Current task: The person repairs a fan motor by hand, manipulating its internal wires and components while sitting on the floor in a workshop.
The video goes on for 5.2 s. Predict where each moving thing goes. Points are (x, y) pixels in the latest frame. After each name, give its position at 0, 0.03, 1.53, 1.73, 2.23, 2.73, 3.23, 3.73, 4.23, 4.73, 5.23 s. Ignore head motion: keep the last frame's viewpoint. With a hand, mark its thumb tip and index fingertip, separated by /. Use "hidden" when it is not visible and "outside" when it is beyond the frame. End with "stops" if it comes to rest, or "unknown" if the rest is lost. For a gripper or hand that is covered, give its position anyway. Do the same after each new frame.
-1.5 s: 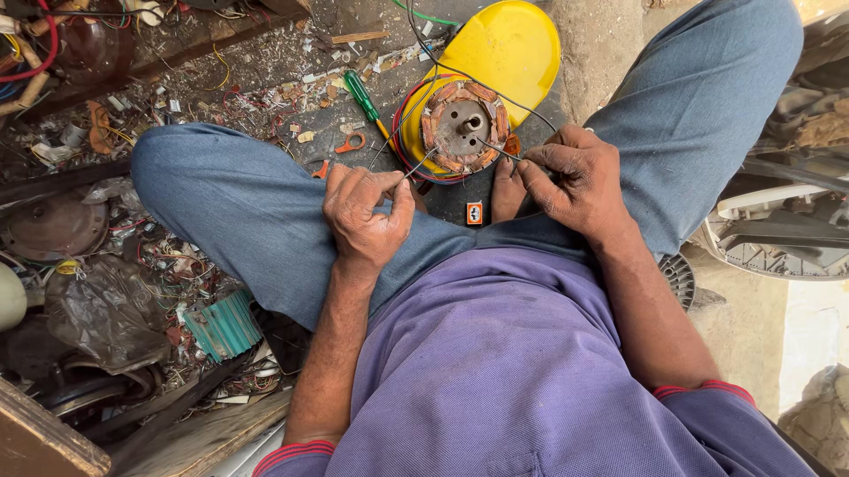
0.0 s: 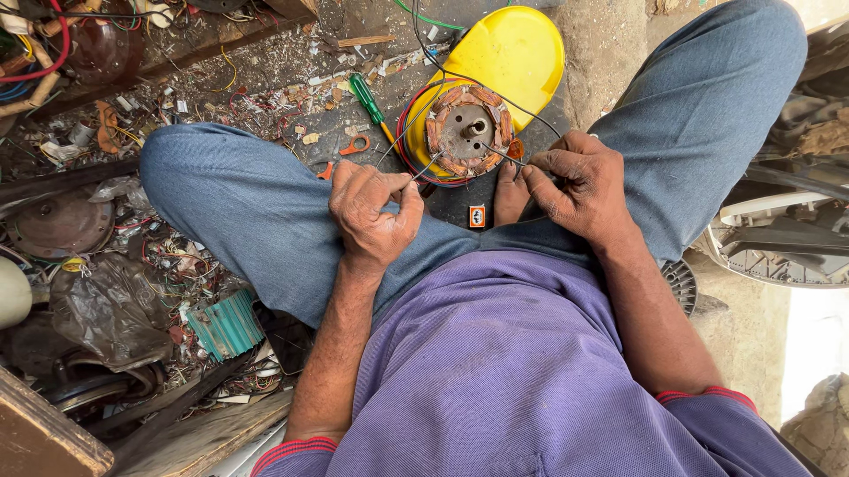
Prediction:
black test lead wire: (419, 174) (419, 174) (439, 184) (408, 187) (418, 167) (433, 179) (431, 178) (431, 176) (436, 168) (426, 169) (428, 174)
black test lead wire: (515, 160) (515, 160) (520, 171) (537, 179) (553, 174) (537, 187) (537, 181) (537, 178) (539, 178) (538, 173) (537, 172)
left hand: (408, 183)/(407, 182) (408, 182)/(407, 182) (431, 191)/(427, 184) (402, 184)/(395, 179) (409, 168)/(395, 173) (421, 178)/(404, 182) (419, 179)/(406, 183) (420, 177)/(404, 183) (438, 168)/(426, 174) (417, 172)/(403, 178) (420, 174)/(403, 180)
right hand: (531, 173)/(533, 161) (531, 173)/(533, 162) (536, 183)/(537, 169) (554, 187)/(554, 174) (570, 184)/(586, 180) (553, 197)/(565, 187) (554, 192)/(563, 181) (556, 189)/(565, 178) stops

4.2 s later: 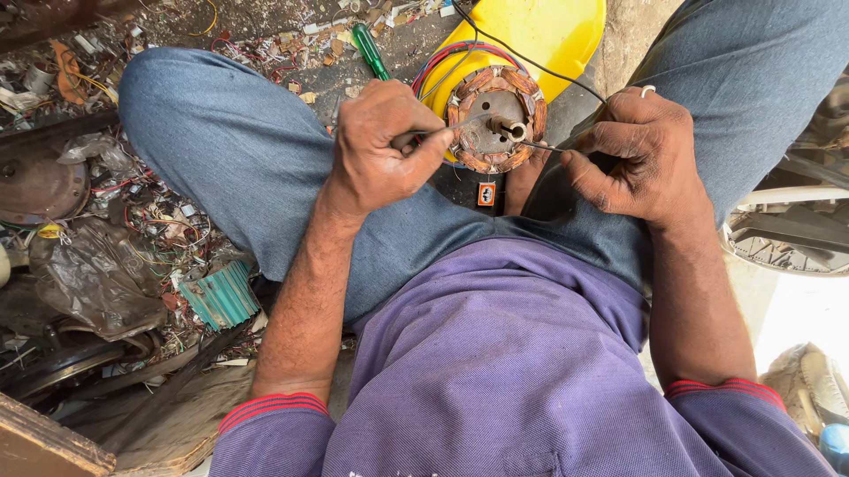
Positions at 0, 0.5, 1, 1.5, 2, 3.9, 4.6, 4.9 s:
black test lead wire: (442, 133) (431, 133) (432, 140) (371, 50) (330, 47) outside outside outside
black test lead wire: (553, 150) (553, 144) (551, 142) (662, 52) (680, 15) outside outside outside
left hand: (444, 133)/(430, 139) (420, 136)/(404, 142) (423, 140)/(404, 145) (359, 70)/(367, 71) (316, 68)/(341, 67) unknown
right hand: (572, 161)/(583, 149) (572, 159)/(581, 145) (572, 156)/(582, 144) (664, 84)/(652, 102) (680, 62)/(653, 64) outside outside/(714, 2) (688, 15)/(671, 15)

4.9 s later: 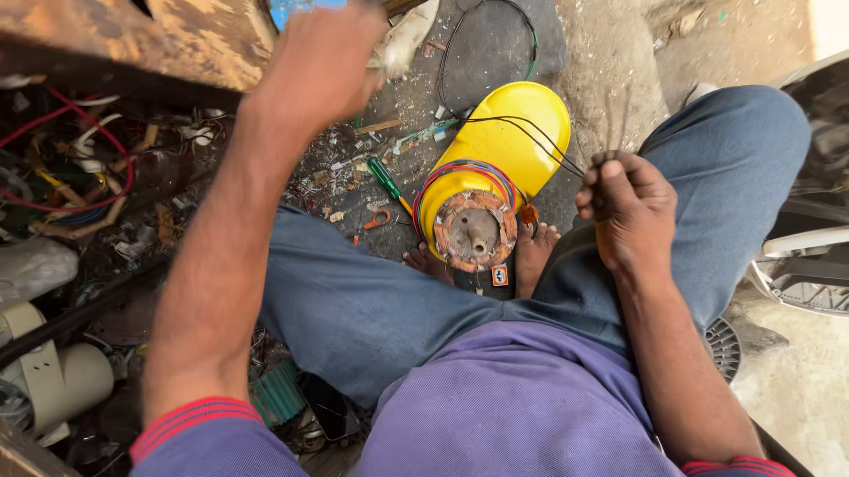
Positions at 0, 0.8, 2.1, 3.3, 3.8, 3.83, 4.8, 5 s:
copper-wound fan motor stator: (475, 231) (469, 227) (453, 226) (460, 211) (463, 232) stops
black test lead wire: (609, 135) (529, 169) (493, 174) (513, 173) (522, 195) (514, 196) (524, 201) (528, 192)
black test lead wire: (622, 135) (539, 175) (505, 183) (527, 177) (540, 200) (535, 199) (538, 176) (545, 168)
left hand: (376, 76)/(362, 45) (451, 280)/(443, 220) (468, 263)/(446, 253) (438, 236)/(435, 229) (433, 266)/(429, 248) (436, 268)/(431, 250) (371, 199)/(361, 180) (372, 199)/(360, 179)
right hand: (609, 162)/(598, 159) (543, 187)/(536, 181) (506, 203)/(504, 186) (521, 190)/(523, 190) (543, 213)/(540, 210) (540, 216)/(538, 214) (540, 185)/(538, 165) (551, 179)/(555, 147)

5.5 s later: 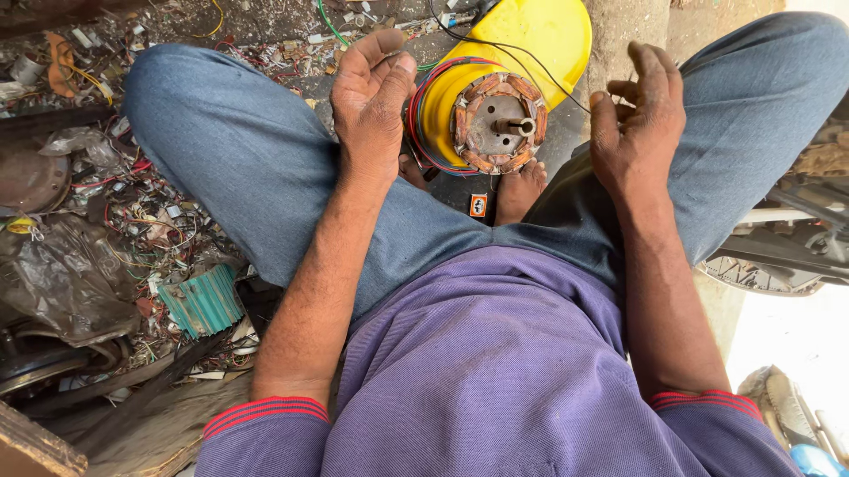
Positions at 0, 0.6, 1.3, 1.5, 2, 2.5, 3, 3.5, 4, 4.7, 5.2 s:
copper-wound fan motor stator: (499, 123) (500, 107) stops
black test lead wire: (612, 94) (609, 142) stops
left hand: (406, 65)/(398, 40) (464, 159)/(473, 145) (488, 162)/(494, 153) (485, 171)/(492, 137) (470, 158)/(475, 145) (466, 153)/(469, 141) (473, 156)/(476, 144) (477, 158)/(479, 146) (473, 160)/(480, 140) (478, 159)/(478, 148) (475, 153)/(480, 140)
right hand: (607, 97)/(636, 47) (489, 184)/(494, 159) (498, 168)/(504, 153) (500, 168)/(504, 152) (488, 165)/(492, 148) (488, 158)/(494, 149) (503, 166)/(506, 150) (495, 173)/(495, 155) (494, 166)/(498, 149) stops

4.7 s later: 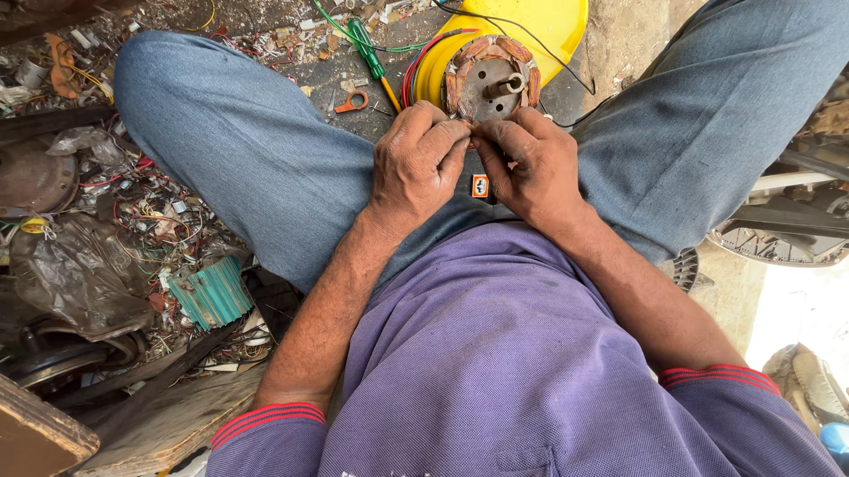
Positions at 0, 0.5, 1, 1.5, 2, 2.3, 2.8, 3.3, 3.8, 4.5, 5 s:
left hand: (466, 141)/(464, 130) (462, 135)/(466, 121) (460, 130)/(469, 111) (478, 157)/(461, 133) (471, 146)/(464, 133) (467, 136)/(459, 124) (467, 144)/(464, 122) (461, 135)/(455, 122) (462, 136)/(454, 127) (456, 145)/(453, 124) (467, 142)/(464, 130)
right hand: (475, 144)/(477, 126) (478, 148)/(478, 129) (470, 159)/(469, 136) (487, 137)/(481, 106) (481, 138)/(481, 120) (482, 144)/(484, 129) (484, 143)/(485, 128) (490, 138)/(495, 121) (474, 151)/(483, 127) (483, 148)/(490, 132) (497, 136)/(502, 125)

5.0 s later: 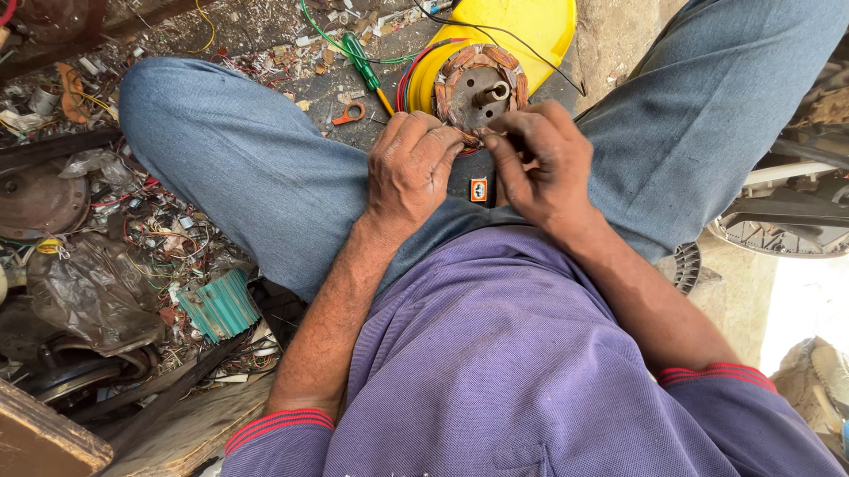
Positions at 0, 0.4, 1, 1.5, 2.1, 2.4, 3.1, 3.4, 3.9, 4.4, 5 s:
left hand: (460, 147)/(457, 135) (464, 145)/(463, 131) (459, 160)/(442, 144) (462, 163)/(454, 147) (483, 160)/(472, 146) (476, 162)/(472, 152) (449, 153)/(445, 146) (448, 143)/(442, 134) (454, 153)/(450, 138) (449, 146)/(454, 125) (461, 137)/(462, 129)
right hand: (490, 139)/(494, 128) (475, 167)/(474, 150) (469, 146)/(471, 129) (473, 161)/(475, 145) (487, 145)/(492, 131) (495, 138)/(498, 124) (466, 154)/(465, 132) (465, 154)/(464, 135) (466, 152)/(468, 134) (465, 160)/(463, 140) (479, 179)/(460, 154)

